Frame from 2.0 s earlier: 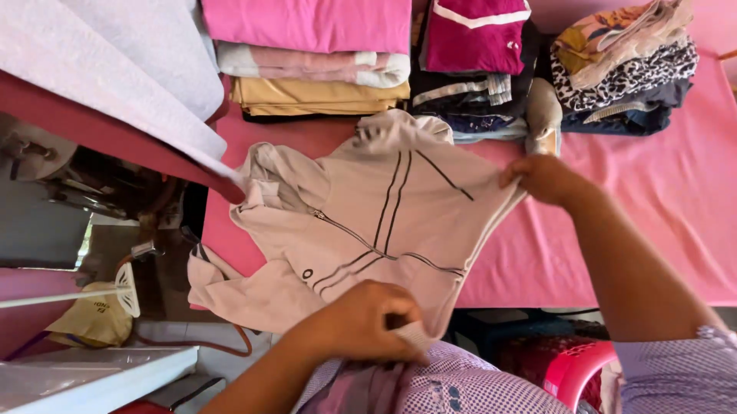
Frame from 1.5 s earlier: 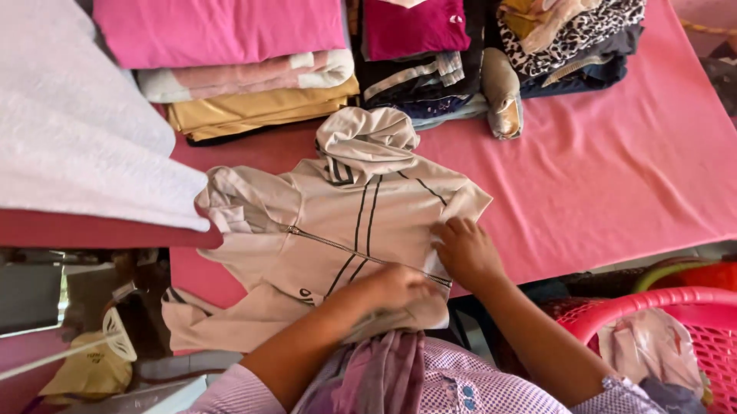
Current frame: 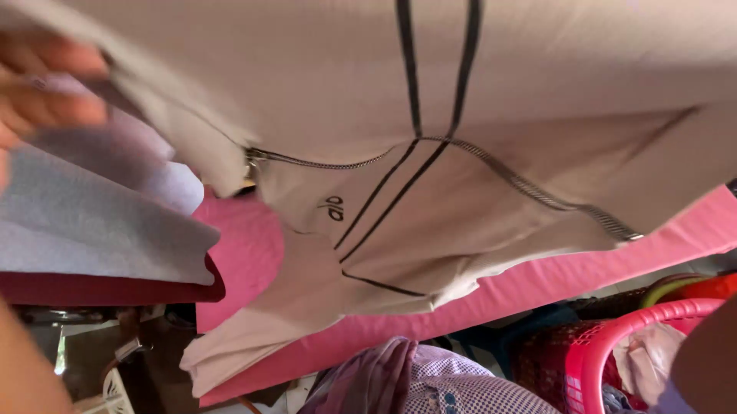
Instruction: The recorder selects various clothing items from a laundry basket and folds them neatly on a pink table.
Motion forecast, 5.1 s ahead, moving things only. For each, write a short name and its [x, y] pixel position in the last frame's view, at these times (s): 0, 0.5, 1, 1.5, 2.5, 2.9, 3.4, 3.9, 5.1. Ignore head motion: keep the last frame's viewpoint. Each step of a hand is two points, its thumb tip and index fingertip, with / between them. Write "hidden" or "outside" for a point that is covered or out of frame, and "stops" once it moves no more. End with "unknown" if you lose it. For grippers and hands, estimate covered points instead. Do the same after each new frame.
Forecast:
beige zip hoodie with black stripes: [403, 161] [449, 120] [497, 77] [421, 224] [426, 225] [414, 217] [421, 216] [410, 220] [430, 214]

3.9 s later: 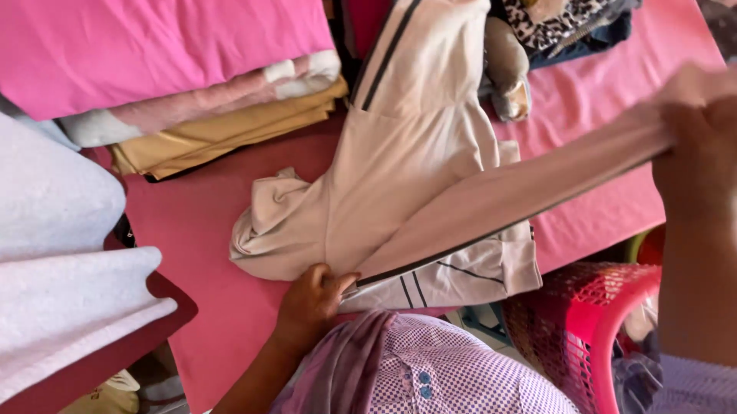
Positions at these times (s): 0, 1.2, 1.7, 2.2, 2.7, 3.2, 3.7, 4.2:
beige zip hoodie with black stripes: [391, 201] [416, 202] [411, 194] [412, 190] [403, 215] [384, 236] [382, 238] [396, 234]
left hand: [346, 304]/[353, 275] [362, 266]/[374, 244] [338, 164]/[326, 137] [368, 115]/[365, 114] [337, 202]/[339, 195] [332, 237]/[320, 232] [326, 233]/[318, 231] [325, 228]/[313, 228]
right hand: [676, 145]/[673, 130] [475, 291]/[477, 272] [522, 203]/[528, 186] [505, 159]/[512, 141] [534, 204]/[534, 199] [478, 210]/[472, 196] [443, 147]/[442, 148] [630, 187]/[633, 175]

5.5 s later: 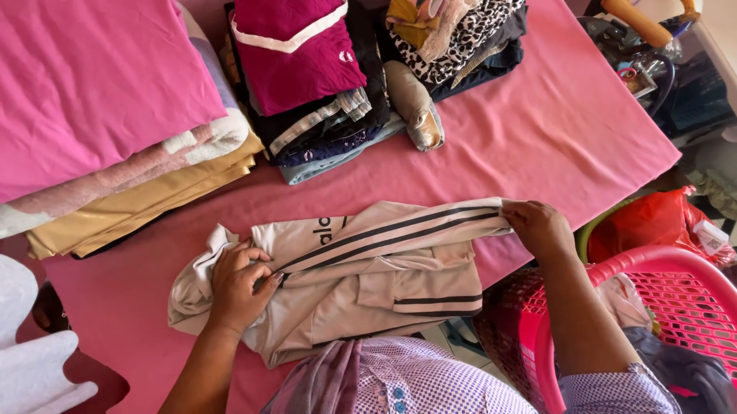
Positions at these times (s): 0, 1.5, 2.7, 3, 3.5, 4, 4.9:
beige zip hoodie with black stripes: [357, 276] [343, 291] [345, 289] [341, 286] [341, 291] [361, 285] [387, 284]
left hand: [280, 277]/[266, 279] [292, 270]/[280, 262] [200, 304]/[178, 303] [137, 316]/[137, 302] [34, 379]/[60, 349] [223, 319]/[246, 280] [315, 312]/[312, 253]
right hand: [508, 214]/[507, 206] [697, 266]/[718, 258] [391, 297]/[389, 267] [380, 314]/[373, 273] [380, 307]/[375, 267] [302, 340]/[307, 316] [364, 322]/[355, 288]

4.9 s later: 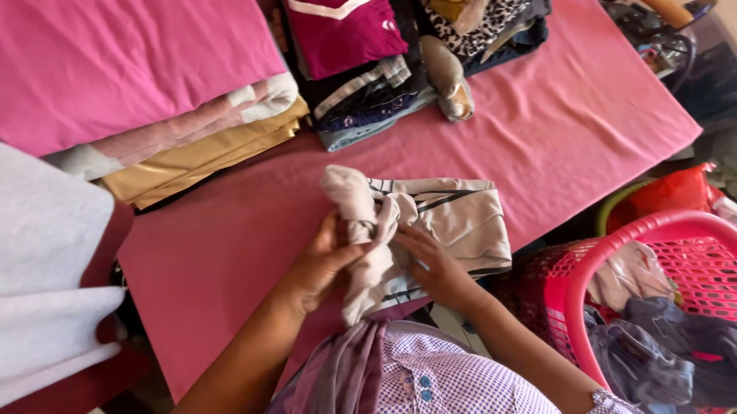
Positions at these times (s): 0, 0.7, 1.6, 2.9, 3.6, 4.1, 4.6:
beige zip hoodie with black stripes: [420, 236] [453, 227] [450, 215] [336, 1] outside stops
orange shorts with pale pink lining: [628, 276] [628, 276] [628, 276] [628, 276] [628, 276] [628, 276] [614, 242]
left hand: [363, 243]/[354, 201] [421, 236]/[425, 210] [434, 267]/[426, 200] [313, 200]/[292, 164] [303, 192]/[286, 160] [318, 172]/[301, 146] [550, 268]/[577, 243]
right hand: [400, 268]/[391, 237] [494, 203]/[491, 194] [470, 214]/[481, 182] outside [475, 170]/[469, 162] [675, 300]/[681, 297] [572, 271]/[576, 260]

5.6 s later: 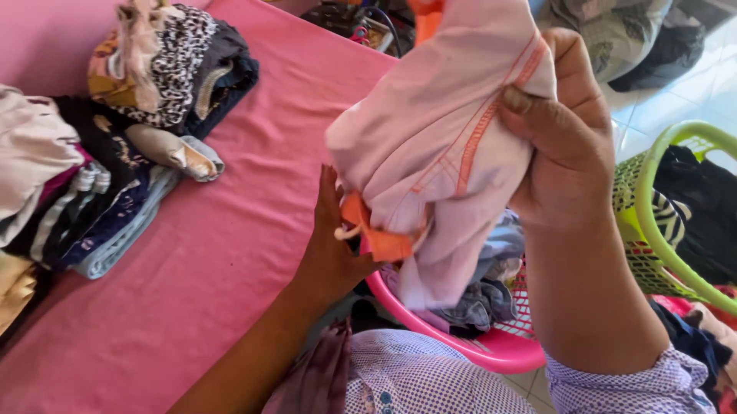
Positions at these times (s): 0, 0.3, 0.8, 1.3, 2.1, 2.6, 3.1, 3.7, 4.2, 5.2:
orange shorts with pale pink lining: [443, 144] [384, 226] outside outside outside outside outside [77, 326] [100, 400] [150, 394]
left hand: [389, 251]/[329, 175] [298, 270]/[286, 230] outside outside outside outside outside [202, 384]/[219, 350] outside outside
right hand: [509, 98]/[532, 58] [432, 69]/[485, 37] outside/[121, 362] [117, 325]/[78, 325] outside outside/[104, 396] [118, 224]/[80, 245] unknown

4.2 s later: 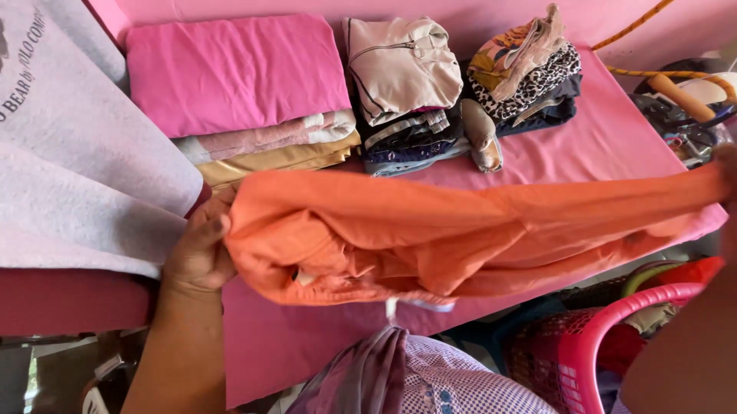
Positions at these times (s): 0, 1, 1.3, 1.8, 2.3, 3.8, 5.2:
orange shorts with pale pink lining: [426, 236] [448, 258] [370, 207] [385, 212] [405, 187] [365, 247] [406, 164]
left hand: [231, 223]/[265, 185] [402, 264]/[424, 232] [243, 205]/[228, 132] [278, 144]/[284, 137] [287, 7]/outside [348, 295]/[356, 291] [340, 205]/[348, 193]
right hand: [682, 166]/[694, 138] [430, 221]/[410, 213] [526, 198]/[489, 171] [537, 145]/[571, 120] [404, 298]/[394, 235] [447, 255]/[427, 226] [579, 117]/[520, 40]

